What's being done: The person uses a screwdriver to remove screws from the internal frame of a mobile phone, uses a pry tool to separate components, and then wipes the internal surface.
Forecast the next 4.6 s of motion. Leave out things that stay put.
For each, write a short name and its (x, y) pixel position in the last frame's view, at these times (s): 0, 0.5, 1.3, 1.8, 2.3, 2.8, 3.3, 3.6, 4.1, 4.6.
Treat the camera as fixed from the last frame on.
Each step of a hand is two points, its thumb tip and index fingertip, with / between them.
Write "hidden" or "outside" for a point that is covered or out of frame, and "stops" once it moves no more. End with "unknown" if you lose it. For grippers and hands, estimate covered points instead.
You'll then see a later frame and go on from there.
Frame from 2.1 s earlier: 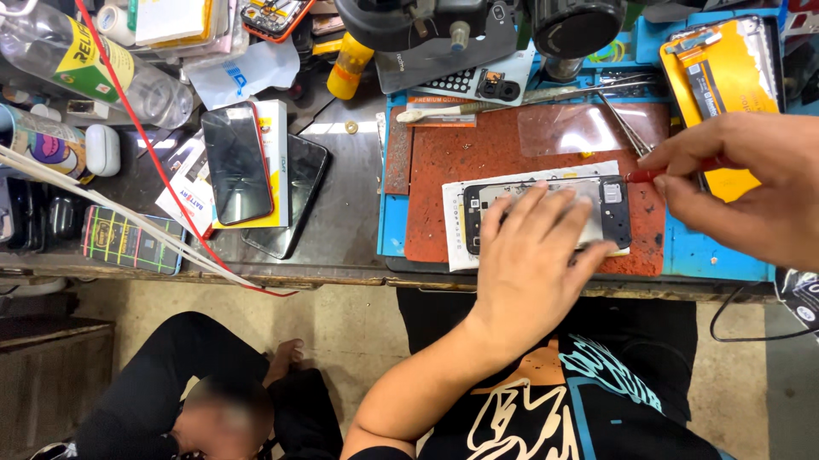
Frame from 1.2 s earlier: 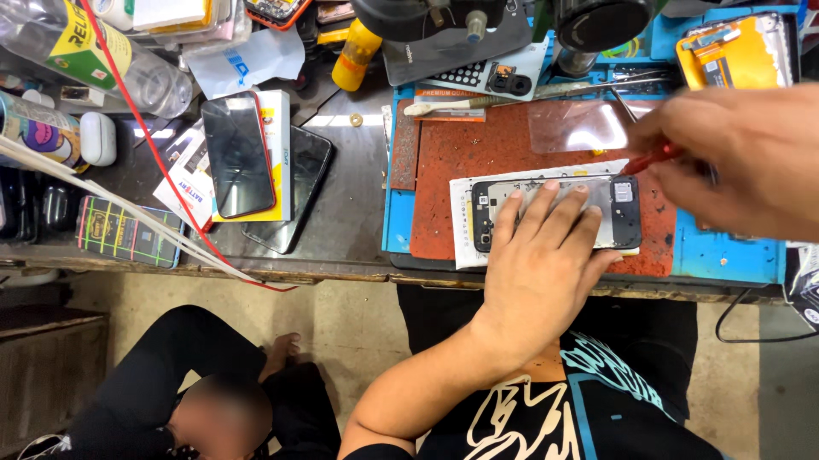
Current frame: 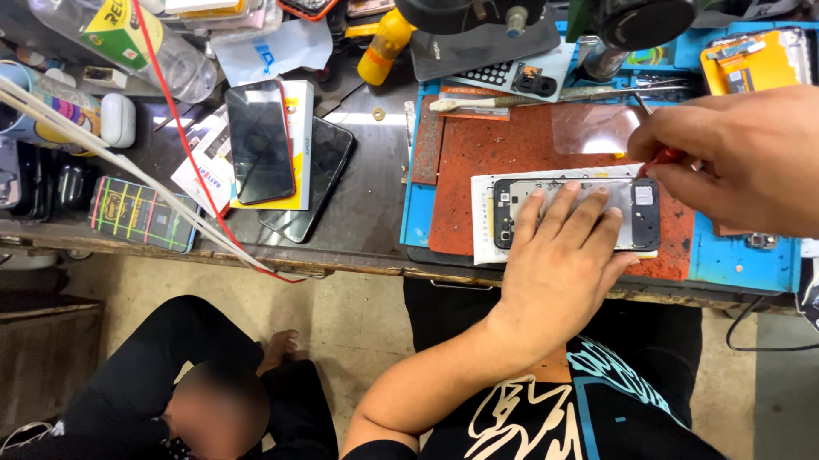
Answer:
red precision screwdriver: (668, 156) (567, 112) (656, 170) (664, 193) (638, 215) (643, 216) (704, 178) (702, 180) (693, 178) (704, 173)
left hand: (631, 260)/(615, 212) (622, 268)/(617, 212) (561, 206)/(546, 180) (574, 218)/(571, 204) (581, 220)/(579, 209) (593, 224)/(582, 204) (630, 275)/(628, 228) stops
right hand: (653, 175)/(641, 150) (548, 132)/(551, 109) (641, 182)/(663, 157) (656, 203)/(676, 193) (658, 245)/(674, 238) (665, 244)/(681, 236) (706, 192)/(706, 179) (699, 198)/(706, 187) (702, 197)/(708, 189) (672, 193)/(691, 152)

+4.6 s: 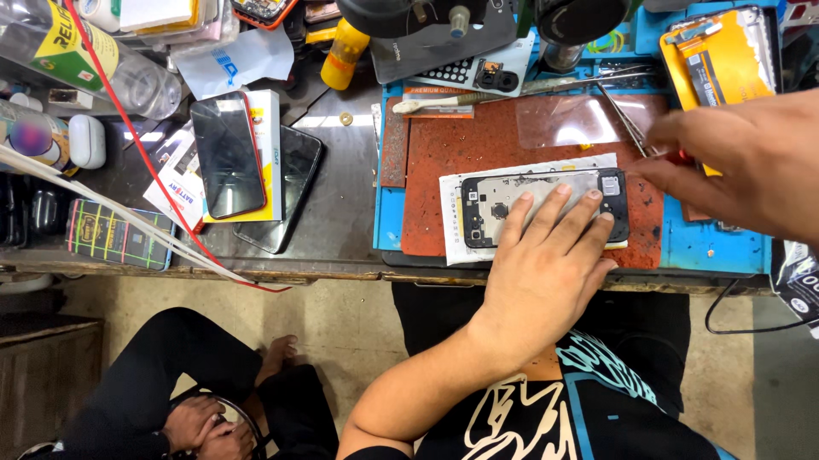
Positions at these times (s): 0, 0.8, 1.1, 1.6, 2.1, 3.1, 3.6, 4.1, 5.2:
red precision screwdriver: (676, 156) (679, 135) (668, 142) (675, 140) (588, 143) (654, 182) (665, 208) (661, 221) (635, 236)
left hand: (607, 268)/(606, 219) (610, 267)/(607, 220) (611, 266)/(607, 221) (613, 267)/(610, 220) (615, 269)/(610, 219) (551, 222)/(533, 192) (566, 229)/(565, 214) (586, 235)/(556, 183) (598, 258)/(597, 225)
right hand: (646, 178)/(661, 136) (650, 168)/(661, 114) (661, 174)/(643, 108) (656, 164)/(660, 145) (571, 160)/(571, 126) (646, 185)/(677, 193) (661, 225)/(694, 223) (669, 235)/(689, 231) (639, 258)/(651, 231)

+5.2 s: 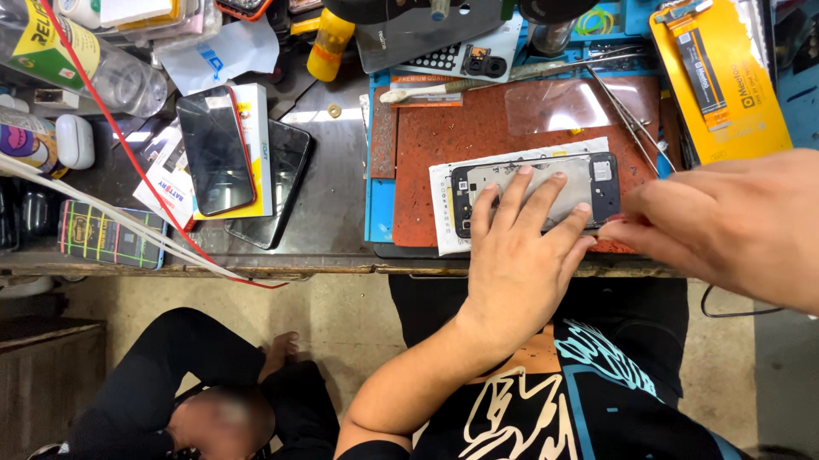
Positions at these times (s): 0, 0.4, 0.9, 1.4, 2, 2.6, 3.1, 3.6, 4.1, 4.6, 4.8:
red precision screwdriver: (624, 220) (627, 214) (616, 215) (614, 202) (518, 95) (508, 85) (635, 132) (657, 169) (653, 185) (660, 187) (671, 191)
left hand: (588, 244)/(585, 210) (586, 243)/(582, 207) (585, 245)/(584, 207) (588, 241)/(585, 205) (587, 244)/(584, 204) (589, 245)/(584, 202) (554, 195)/(528, 157) (562, 203)/(553, 189) (560, 208)/(554, 201) (561, 213)/(556, 200) (579, 240)/(579, 225)
right hand: (629, 243)/(641, 214) (630, 231)/(650, 200) (613, 243)/(601, 208) (618, 234)/(615, 208) (495, 114)/(501, 85) (487, 104)/(502, 76) (622, 138)/(653, 104) (639, 178)/(664, 152) (628, 194)/(643, 180) (649, 196)/(658, 185) (663, 198)/(672, 179)

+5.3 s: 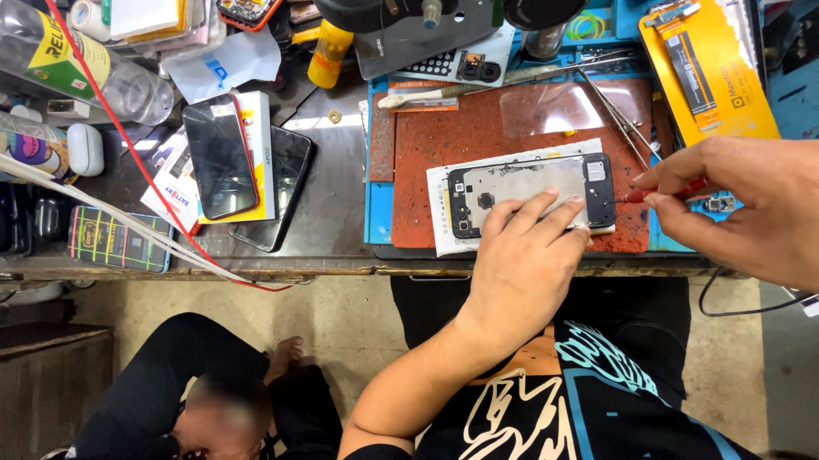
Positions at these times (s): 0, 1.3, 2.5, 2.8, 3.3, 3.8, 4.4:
red precision screwdriver: (672, 192) (633, 190) hidden hidden hidden (636, 207) (700, 218)
opened black phone with silver inner plate: (531, 195) (531, 196) (543, 166) (492, 155) (513, 191) (498, 201) (553, 190)
left hand: (572, 248)/(581, 230) (589, 245)/(578, 237) (613, 221)/(595, 218) (565, 198)/(552, 193) (598, 251)/(595, 248) (559, 239)/(562, 237) (619, 238)/(610, 224)
right hand: (653, 198)/(656, 184) (625, 221)/(609, 175) (416, 344)/(412, 334) (389, 344)/(384, 335) (458, 285)/(460, 275) (654, 216)/(676, 205) (702, 233)/(732, 224)

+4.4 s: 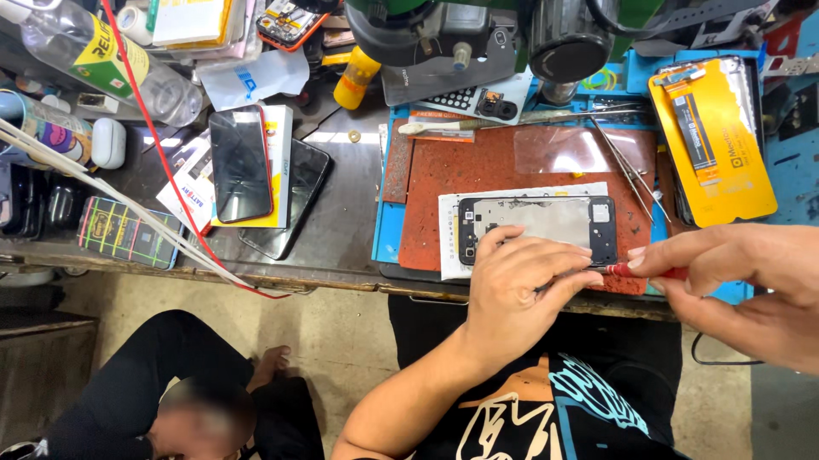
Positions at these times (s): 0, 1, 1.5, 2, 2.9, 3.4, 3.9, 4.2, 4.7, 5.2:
red precision screwdriver: (665, 271) (643, 236) (644, 232) (632, 227) (632, 253) (634, 262) (636, 261) (636, 260) (644, 265) (634, 252)
right hand: (666, 284)/(692, 279) (656, 254)/(670, 246) (636, 252)/(661, 227) (619, 257)/(618, 205) (659, 274)/(635, 257) (659, 285)/(643, 269) (663, 283)/(645, 265) (662, 283)/(650, 267) (638, 288)/(627, 261) (623, 277)/(628, 232)

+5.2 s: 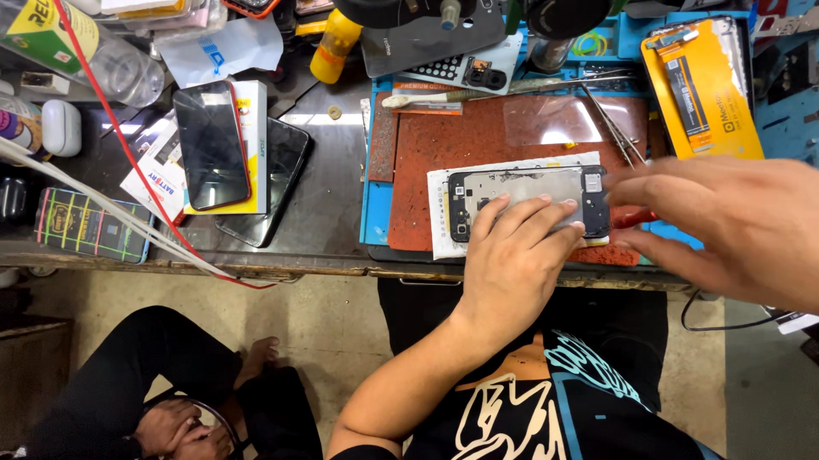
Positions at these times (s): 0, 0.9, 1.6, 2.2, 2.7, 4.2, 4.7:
red precision screwdriver: (633, 217) (630, 229) (633, 225) (621, 112) (548, 126) (599, 149) (641, 193)
left hand: (574, 247)/(577, 230) (569, 248)/(570, 229) (568, 253)/(571, 230) (564, 264)/(581, 232) (568, 260)/(582, 230) (493, 215)/(477, 198) (532, 230)/(524, 215)
right hand: (622, 244)/(627, 197) (623, 256)/(607, 222) (639, 253)/(617, 221) (602, 128)/(630, 74) (532, 145)/(533, 104) (592, 155)/(626, 105) (630, 196)/(652, 153)

